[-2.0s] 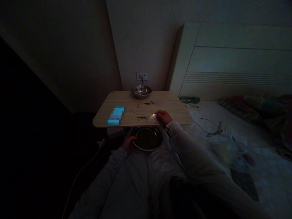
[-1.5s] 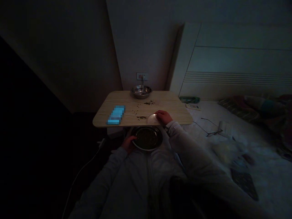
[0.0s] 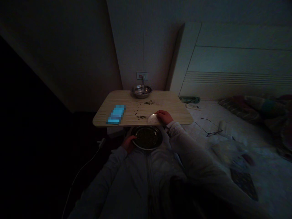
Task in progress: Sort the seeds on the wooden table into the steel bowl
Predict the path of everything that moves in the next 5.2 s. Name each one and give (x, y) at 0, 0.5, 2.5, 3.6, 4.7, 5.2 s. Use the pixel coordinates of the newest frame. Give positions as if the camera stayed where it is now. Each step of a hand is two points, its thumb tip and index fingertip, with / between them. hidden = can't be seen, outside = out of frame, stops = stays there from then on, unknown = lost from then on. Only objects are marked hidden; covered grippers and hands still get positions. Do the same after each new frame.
clear round plastic lid: (153, 119) (153, 119) (150, 114) (145, 116) stops
right hand: (157, 115)/(155, 116) (156, 115)/(154, 116) (156, 113)/(153, 112) (151, 113)/(148, 113) (150, 114)/(147, 116) (150, 114)/(148, 116)

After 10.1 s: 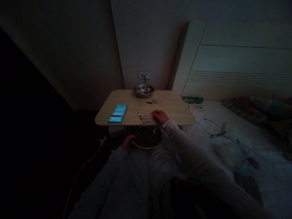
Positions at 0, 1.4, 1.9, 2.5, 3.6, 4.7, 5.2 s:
right hand: (152, 115)/(150, 116) (154, 112)/(152, 114) (152, 114)/(151, 116) (151, 115)/(149, 116) (154, 111)/(152, 109) (149, 113)/(147, 109) (150, 114)/(147, 111)

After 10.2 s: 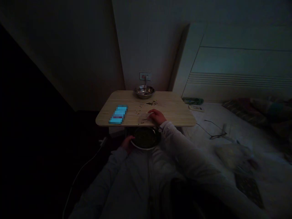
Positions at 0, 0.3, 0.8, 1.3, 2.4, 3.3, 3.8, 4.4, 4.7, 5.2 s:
clear round plastic lid: (144, 117) (144, 117) (145, 119) (145, 117) (145, 118) (146, 120) (151, 114) (148, 114) (147, 116) (148, 117)
right hand: (150, 117)/(147, 114) (150, 117)/(147, 114) (150, 117)/(148, 115) (151, 116)/(148, 114) (151, 117)/(148, 115) (150, 117)/(148, 116) (156, 112)/(155, 110) (154, 114)/(152, 112) (152, 115)/(151, 114) (153, 115)/(152, 114)

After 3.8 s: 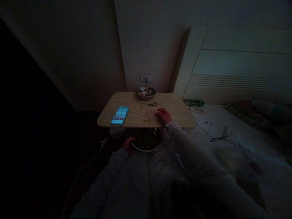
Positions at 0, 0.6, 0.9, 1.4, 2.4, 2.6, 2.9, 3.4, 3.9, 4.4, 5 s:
clear round plastic lid: (152, 115) (149, 115) (148, 117) (149, 118) (149, 118) (148, 117) (149, 118) (147, 119) (149, 116) stops
right hand: (157, 114)/(156, 111) (154, 115)/(153, 113) (153, 117)/(152, 115) (154, 116)/(153, 116) (155, 116)/(153, 115) (155, 116)/(153, 115) (155, 117)/(153, 116) (152, 118)/(151, 117) (155, 115)/(153, 114) stops

